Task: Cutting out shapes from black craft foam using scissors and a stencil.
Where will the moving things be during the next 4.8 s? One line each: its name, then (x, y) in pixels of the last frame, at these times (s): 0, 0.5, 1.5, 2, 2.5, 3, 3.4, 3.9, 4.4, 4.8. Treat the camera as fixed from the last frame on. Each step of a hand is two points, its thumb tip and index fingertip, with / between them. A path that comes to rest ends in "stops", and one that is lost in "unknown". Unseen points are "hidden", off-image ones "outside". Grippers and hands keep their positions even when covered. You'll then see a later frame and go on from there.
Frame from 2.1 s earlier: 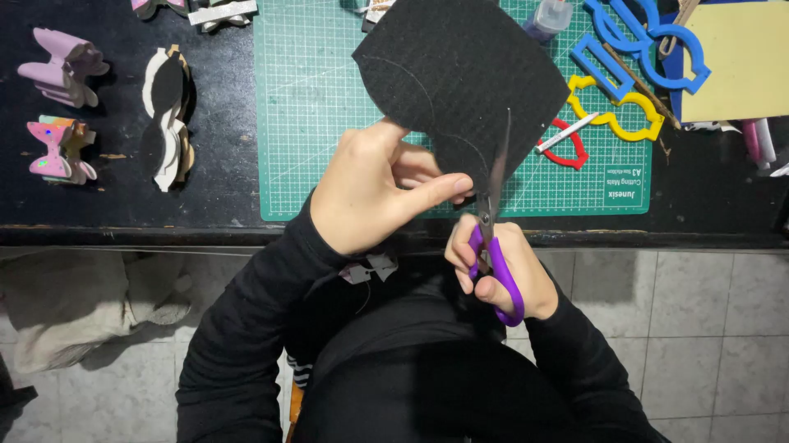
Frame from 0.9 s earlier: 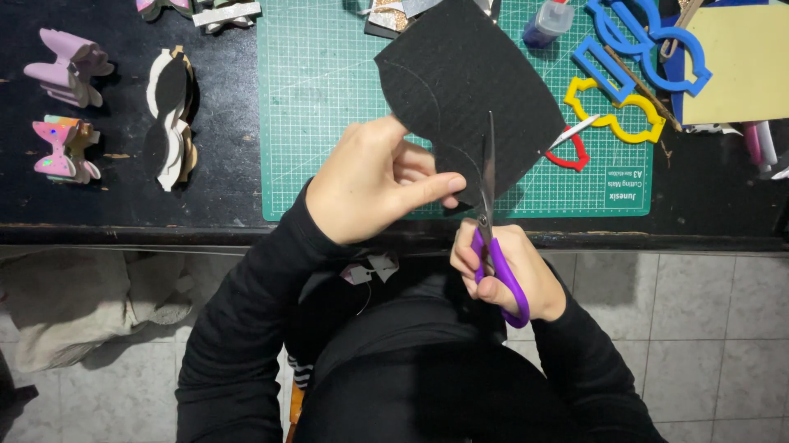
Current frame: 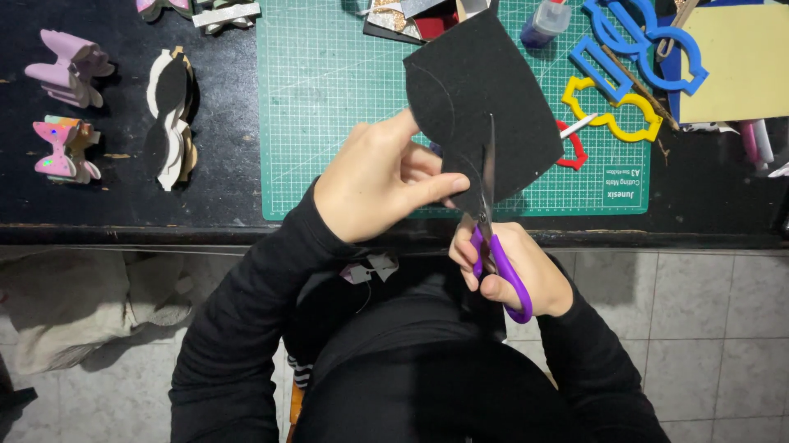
purple-handled scissors: (486, 230) (489, 231) (495, 233) (500, 238) (504, 241) (499, 231) (502, 237) stops
black foam sheet: (485, 108) (488, 114) (502, 131) (507, 139) (518, 149) (518, 144) (520, 153) (527, 144) stops
left hand: (460, 181)/(457, 106) (461, 185)/(432, 147) (467, 192)/(463, 104) (466, 196)/(470, 126) (468, 197)/(459, 99) (471, 195)/(469, 96) (472, 201)/(469, 105) (471, 191)/(486, 97) (469, 197)/(489, 97) (468, 197)/(489, 103)
right hand: (489, 290)/(477, 264) (482, 293)/(490, 274) (499, 298)/(497, 273) (499, 305)/(512, 278) (493, 310)/(513, 281) (513, 303)/(498, 274) (508, 308)/(512, 278) (512, 307)/(513, 273) (517, 304)/(519, 267) (511, 306)/(522, 272)

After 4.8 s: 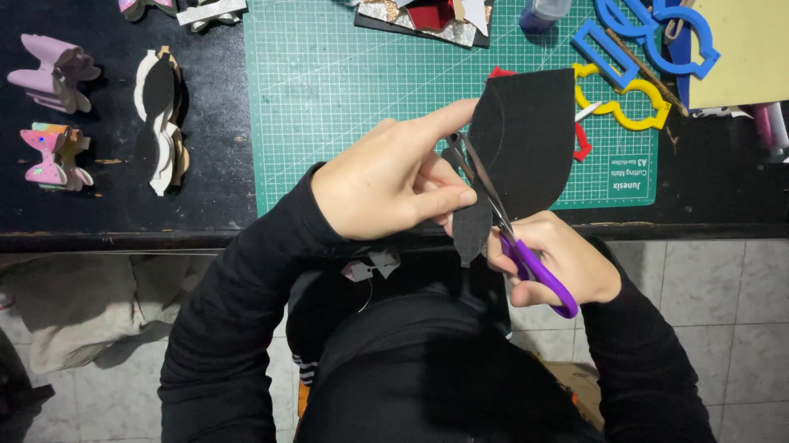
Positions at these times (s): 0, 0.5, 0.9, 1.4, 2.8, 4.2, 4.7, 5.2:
purple-handled scissors: (507, 230) (506, 225) (482, 225) (485, 226) (485, 233) (495, 228) (495, 229) (502, 221)
black foam sheet: (524, 139) (534, 136) (527, 137) (515, 135) (524, 140) (543, 134) (542, 137) (550, 146)
left hand: (464, 195)/(484, 94) (482, 185)/(459, 134) (475, 167)/(466, 162) (475, 187)/(467, 187) (469, 164)/(472, 152) (478, 185)/(458, 186) (478, 182)/(462, 187) (483, 179)/(468, 189)
right hand: (511, 307)/(524, 269) (483, 297)/(506, 266) (453, 284)/(474, 259) (468, 293)/(462, 263) (464, 294)/(469, 272) (490, 299)/(462, 268) (480, 297)/(468, 274) (496, 297)/(464, 261)

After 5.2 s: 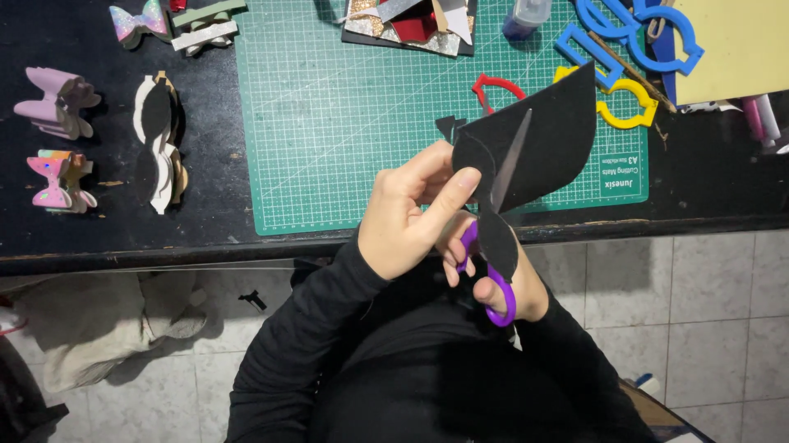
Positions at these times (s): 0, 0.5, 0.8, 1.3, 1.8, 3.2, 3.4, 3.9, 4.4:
black foam sheet: (536, 143) (526, 143) (532, 145) (538, 152) (536, 162) (525, 166) (524, 174) (526, 181) (526, 187)
left hand: (472, 178)/(458, 189) (469, 175)/(462, 185) (467, 169)/(454, 185) (470, 171)/(447, 193) (468, 174)/(444, 196) (469, 181)/(456, 192) (469, 184)/(458, 192) (469, 185)/(452, 198) (474, 194)/(460, 210)
right hand: (487, 295)/(460, 260) (481, 292)/(472, 270) (480, 289)/(473, 265) (492, 289)/(474, 262) (480, 287)/(485, 272) (492, 293)/(486, 272) (497, 293)/(482, 267) (493, 293)/(495, 268) (506, 297)/(494, 261)

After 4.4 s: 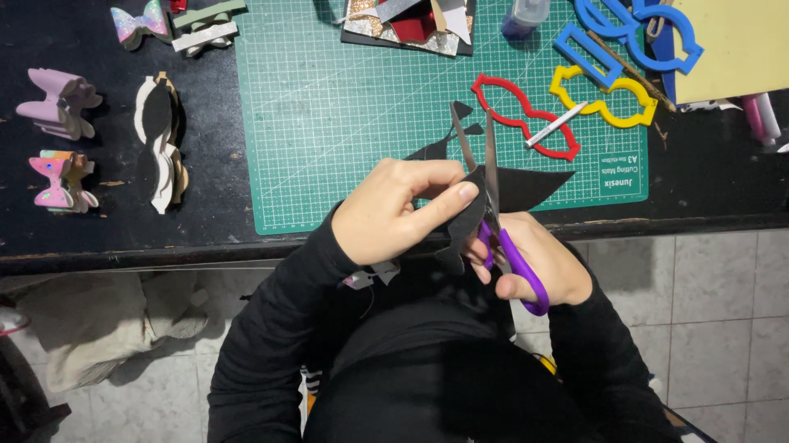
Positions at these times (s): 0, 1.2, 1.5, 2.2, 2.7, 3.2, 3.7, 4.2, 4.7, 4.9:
purple-handled scissors: (492, 219) (495, 220) (488, 222) (447, 165) (560, 167) (563, 183) (590, 180) (707, 159) (711, 151) (728, 174)
black foam sheet: (524, 187) (528, 186) (525, 180) (473, 133) stops
black foam bow cutout: hidden hidden (480, 217) (430, 159) (116, 121) (164, 131) (158, 136) (174, 141) stops
left hand: (472, 192)/(458, 209) (474, 186)/(467, 198) (472, 190)/(466, 211) (416, 140)/(412, 146) (89, 111)/(80, 102) (141, 112)/(135, 117) (209, 163)/(130, 145) (204, 161)/(112, 141) (464, 213)/(435, 155) (453, 209)/(421, 156)
right hand: (504, 295)/(492, 260) (488, 290)/(496, 266) (467, 284)/(470, 262) (424, 213)/(447, 214) (535, 200)/(541, 211) (554, 224)/(548, 217) (559, 210)/(567, 215) (676, 201)/(731, 174) (710, 206)/(746, 170) (688, 159)/(722, 127)

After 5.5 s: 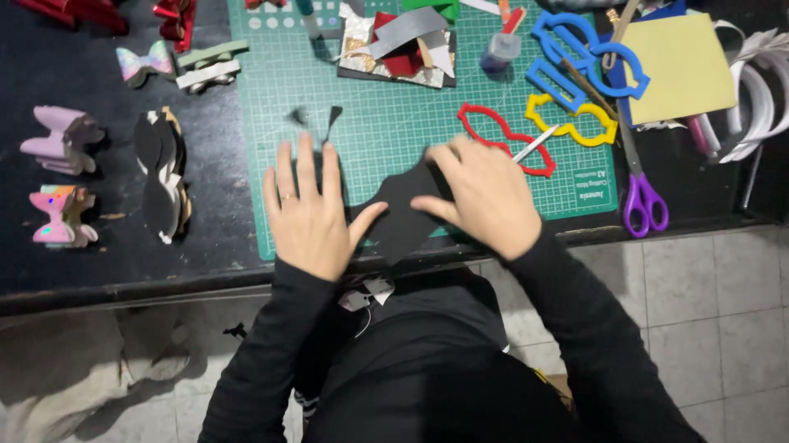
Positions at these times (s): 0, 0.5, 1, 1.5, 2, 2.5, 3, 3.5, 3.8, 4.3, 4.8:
black foam sheet: (407, 215) (414, 204) (411, 191) (408, 201) (411, 230) stops
black foam scrap strip with holes: (323, 133) (379, 149) stops
yellow bow stencil: (572, 119) (584, 112) (585, 103) (660, 104) (404, 205) (392, 201) (391, 199) (392, 202) (392, 202) (408, 194) (408, 194)
left hand: (384, 203)/(324, 147) (401, 260)/(389, 217) (382, 231)/(377, 192) (382, 239)/(366, 189) (387, 237)/(349, 176) (388, 237)/(350, 175) (384, 238)/(345, 169) (382, 232)/(346, 173) (379, 228)/(350, 177) (379, 227)/(346, 172) (495, 78)/(490, 15)
right hand: (413, 206)/(435, 159) (612, 145)/(633, 117) (622, 130)/(636, 106) (732, 116)/(748, 97) (458, 212)/(469, 192) (445, 208)/(460, 192) (447, 206)/(464, 190) (445, 209)/(464, 193) (445, 210)/(464, 190) (495, 181)/(497, 160) (546, 161)/(550, 147)

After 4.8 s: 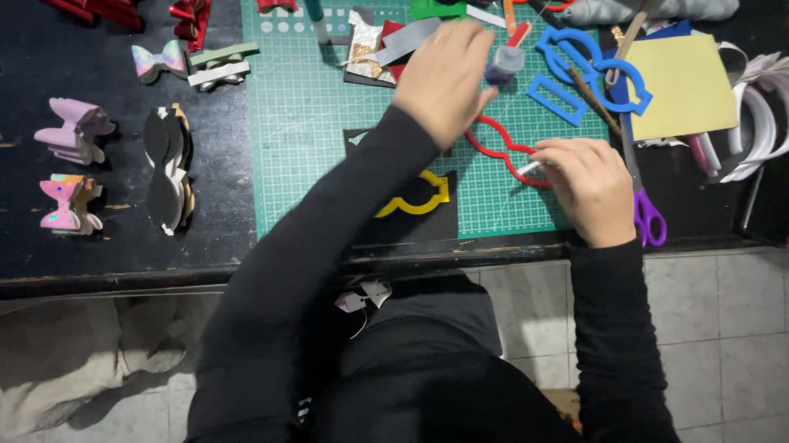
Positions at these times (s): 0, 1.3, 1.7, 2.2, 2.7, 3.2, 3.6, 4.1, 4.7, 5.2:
white pencil: (530, 167) (480, 245) (497, 241) (506, 218) (469, 244) (450, 277) (451, 256) (466, 226) (468, 246) (474, 246)
purple pencil sharpener with clear lid: (504, 65) (439, 223) (436, 246) (419, 230) (421, 243) (428, 263) (420, 248) (447, 229) (432, 244) (467, 260)
left hand: (493, 92)/(489, 34) (433, 238)/(422, 196) (437, 263)/(435, 225) (421, 246)/(425, 220) (421, 254)/(425, 242) (428, 266)/(432, 280) (435, 277)/(427, 244) (422, 243)/(439, 217) (445, 271)/(438, 228) (435, 245)/(446, 239)
right hand: (538, 171)/(541, 157) (432, 238)/(456, 205) (454, 227)/(462, 212) (534, 213)/(518, 202) (479, 245)/(477, 232) (483, 271)/(465, 259) (470, 258)/(460, 239) (473, 236)/(466, 227) (480, 249)/(490, 230) (484, 234)/(510, 270)

